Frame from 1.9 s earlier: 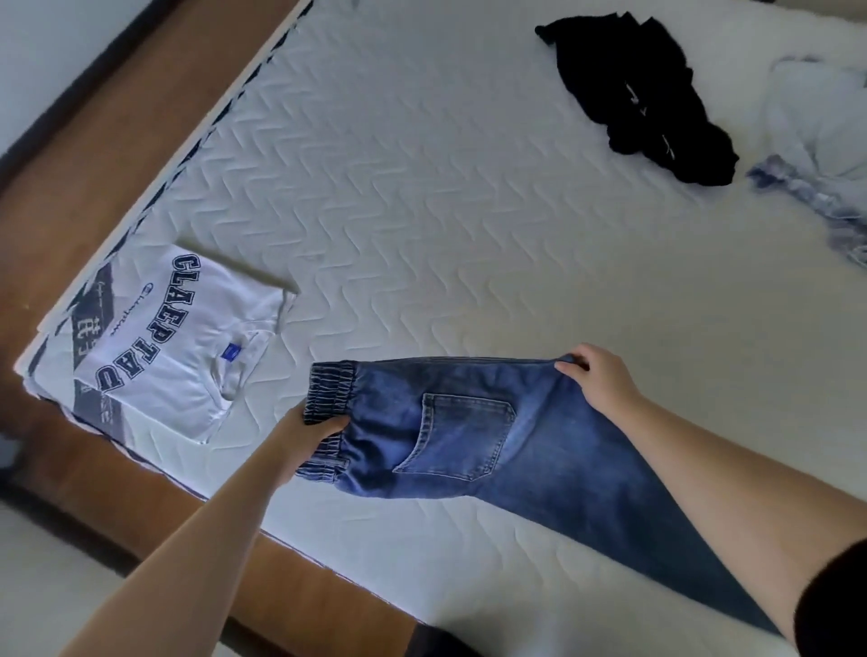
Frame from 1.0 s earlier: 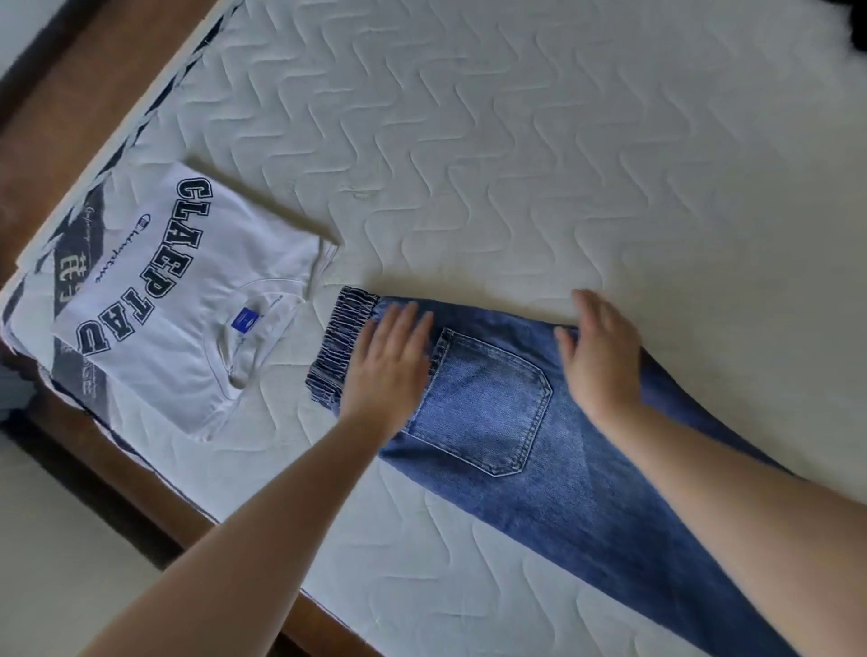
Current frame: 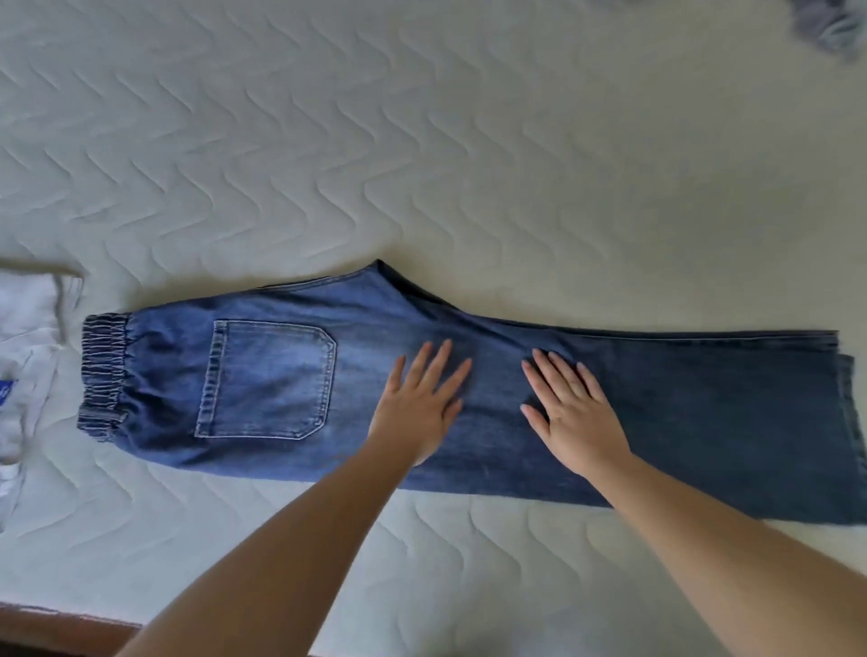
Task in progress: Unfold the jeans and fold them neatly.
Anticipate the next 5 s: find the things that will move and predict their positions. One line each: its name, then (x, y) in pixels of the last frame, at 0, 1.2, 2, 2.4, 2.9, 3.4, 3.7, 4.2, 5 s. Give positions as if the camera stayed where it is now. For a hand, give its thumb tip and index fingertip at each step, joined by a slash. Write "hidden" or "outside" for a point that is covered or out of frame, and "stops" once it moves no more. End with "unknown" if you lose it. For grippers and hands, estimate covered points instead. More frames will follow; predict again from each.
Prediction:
blue denim jeans: (481, 406) (497, 421) (501, 415) (494, 402) (496, 405) (490, 415) (438, 399) (442, 397) (446, 420)
left hand: (458, 396)/(461, 354) (764, 378)/(743, 340) (805, 349)/(795, 335) (853, 371)/(839, 362) (848, 384)/(834, 374) (790, 406)/(779, 352) (657, 372)/(640, 339) (460, 325)/(449, 305) (409, 298)/(382, 305)
right hand: (529, 404)/(534, 365) (816, 459)/(820, 462) outside/(854, 470) (861, 515)/outside (842, 493)/(852, 491) (858, 494)/outside (798, 467)/(825, 447) (595, 400)/(601, 369) (471, 334)/(474, 335)

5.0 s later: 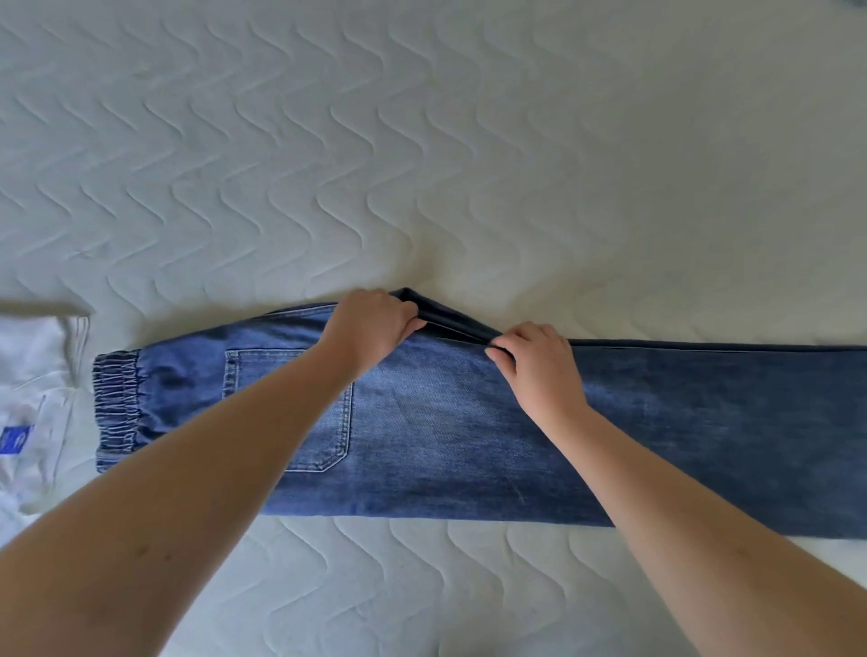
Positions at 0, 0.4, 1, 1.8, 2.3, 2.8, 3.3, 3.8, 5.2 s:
blue denim jeans: (467, 427) (475, 429) (479, 429) (481, 424) (470, 415) (467, 414) (461, 416) (457, 440) (481, 439)
left hand: (424, 314)/(396, 322) (413, 348)/(395, 331) (421, 308)/(418, 301) (414, 300)/(404, 303) (397, 269)/(372, 287) (393, 307)/(388, 271) (386, 296)/(384, 294) (350, 393)/(366, 382) (374, 414)/(368, 372)
right hand: (493, 347)/(495, 347) (497, 355)/(504, 359) (520, 336)/(519, 346) (514, 313)/(522, 314) (499, 309)/(507, 304) (465, 293)/(480, 308) (475, 324)/(485, 313) (512, 387)/(488, 360) (552, 382)/(569, 338)

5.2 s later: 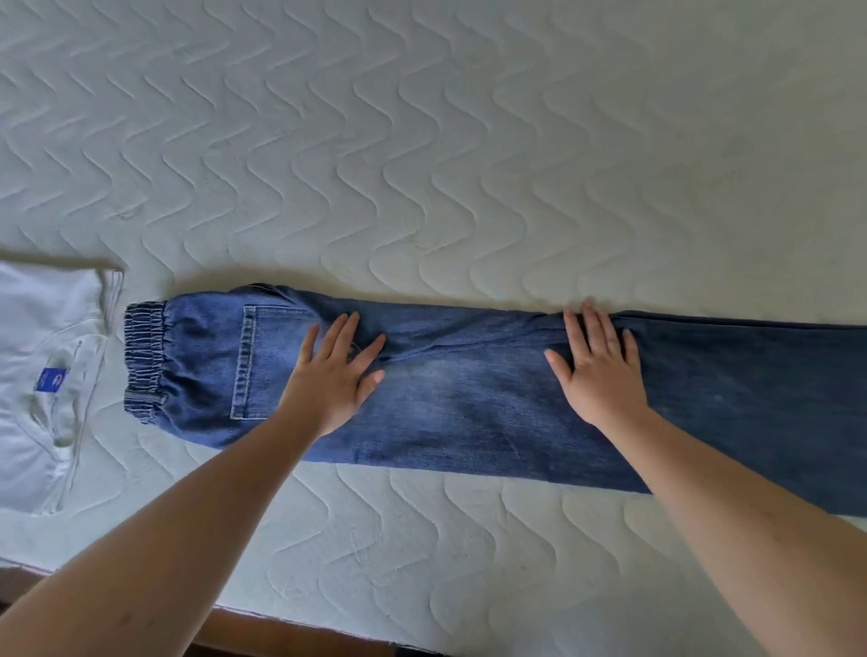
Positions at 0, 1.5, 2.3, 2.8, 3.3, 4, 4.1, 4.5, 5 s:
blue denim jeans: (481, 400) (589, 413) (489, 383) (458, 412) (379, 389) (400, 381) (405, 371) (397, 373) (394, 378)
left hand: (380, 368)/(377, 333) (589, 364)/(584, 315) (564, 375)/(564, 325) (464, 350)/(482, 344) (323, 282)/(383, 314) (385, 353)/(359, 348) (401, 381)/(366, 359) (377, 391)/(345, 364) (378, 421)/(363, 430)
right hand: (553, 349)/(572, 309) outside (746, 332)/(723, 285) (507, 317)/(485, 298) (377, 341)/(366, 296) (582, 314)/(579, 306) (583, 312)/(584, 311) (553, 366)/(557, 333) (535, 486)/(541, 407)

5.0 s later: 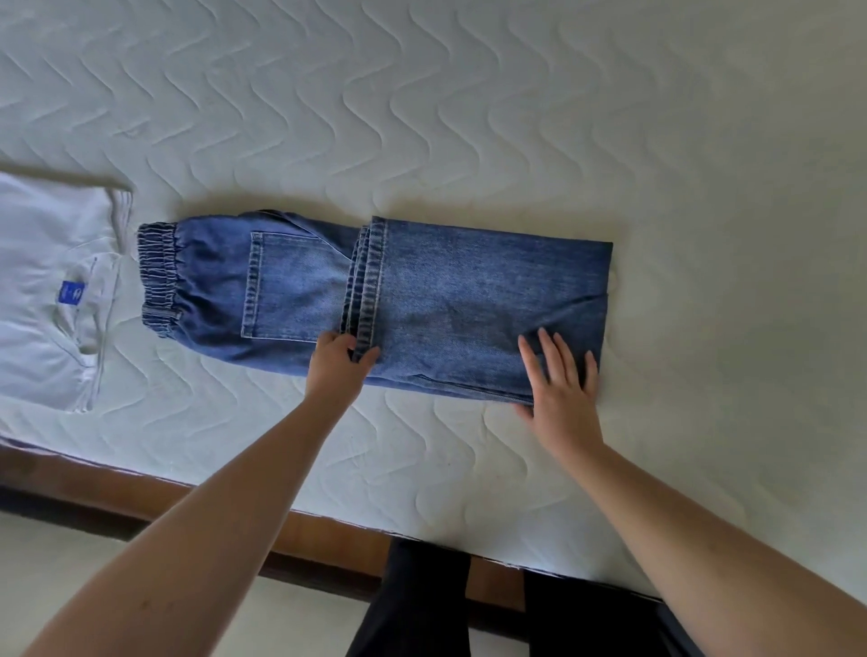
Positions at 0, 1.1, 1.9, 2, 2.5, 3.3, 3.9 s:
blue denim jeans: (393, 309) (399, 315) (430, 323) (451, 326) (534, 336) (621, 376) (628, 372)
left hand: (376, 347)/(362, 355) (375, 308)/(354, 295) (416, 258)/(404, 276) (447, 263)/(433, 280) (543, 294)/(508, 282) (759, 315)/(742, 308) (779, 310)/(747, 303)
right hand: (514, 411)/(526, 342) (595, 386)/(603, 366) (638, 323)/(623, 336) (673, 332)/(653, 343) (825, 406)/(801, 400) (733, 427)/(720, 444) (735, 472)/(736, 448)

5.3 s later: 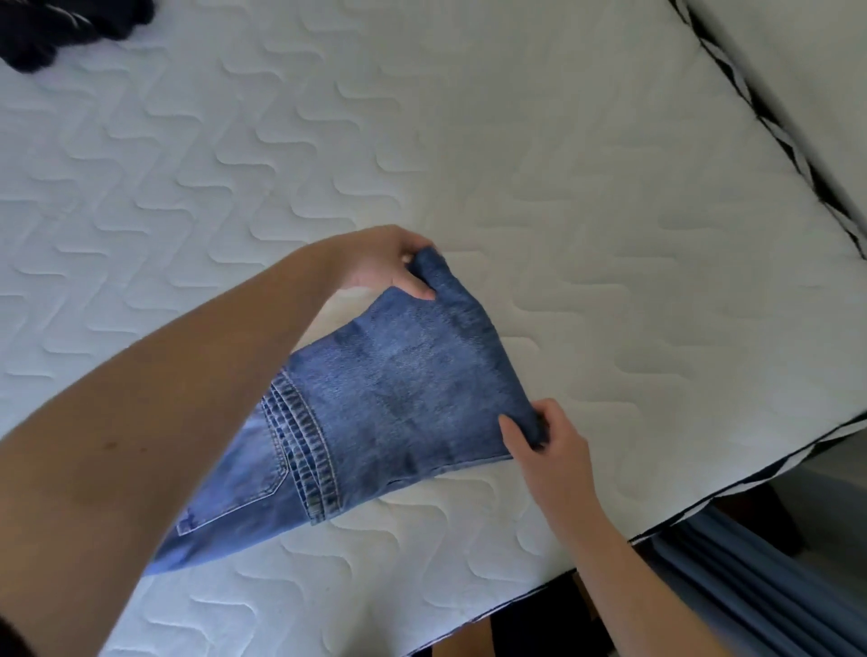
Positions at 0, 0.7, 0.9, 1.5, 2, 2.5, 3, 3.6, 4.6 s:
blue denim jeans: (352, 406) (45, 509) (21, 506) (111, 510) (146, 498) (166, 479) (146, 488) (73, 441) (202, 455)
left hand: (434, 300)/(444, 276) (22, 390)/(4, 365) outside outside (33, 489)/(23, 482) (38, 465)/(50, 468) (43, 497)/(63, 478) outside (121, 505)/(130, 483)
right hand: (500, 420)/(518, 429) (11, 592)/(38, 584) outside outside/(13, 581) (194, 413)/(251, 366) (219, 367)/(247, 377) (188, 400)/(211, 381) (220, 406)/(194, 382) (257, 404)/(281, 379)

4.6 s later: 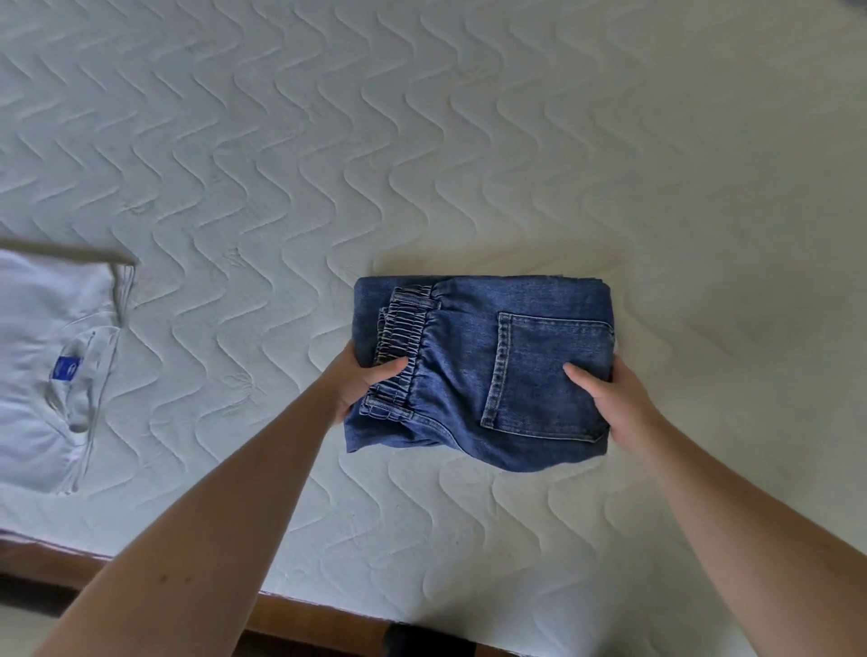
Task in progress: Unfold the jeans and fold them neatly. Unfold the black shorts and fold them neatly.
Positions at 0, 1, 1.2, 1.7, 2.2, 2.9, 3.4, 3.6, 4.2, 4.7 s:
blue denim jeans: (481, 368) (478, 483) (493, 529) (461, 651) outside (50, 584) (152, 408) (171, 393) (183, 393) (188, 383)
left hand: (411, 367)/(396, 345) (370, 473)/(340, 433) (365, 521)/(330, 458) outside/(240, 613) outside outside (115, 502)/(108, 508) (140, 482)/(124, 490) (165, 482)/(109, 504) (164, 495)/(149, 447)
right hand: (562, 363)/(576, 351) (618, 473)/(631, 454) (658, 534)/(677, 513) (676, 631)/(686, 572) outside/(366, 607) (111, 477)/(118, 447) (167, 313)/(175, 294) (189, 300)/(195, 287) (222, 303)/(222, 264) (239, 403)/(245, 363)

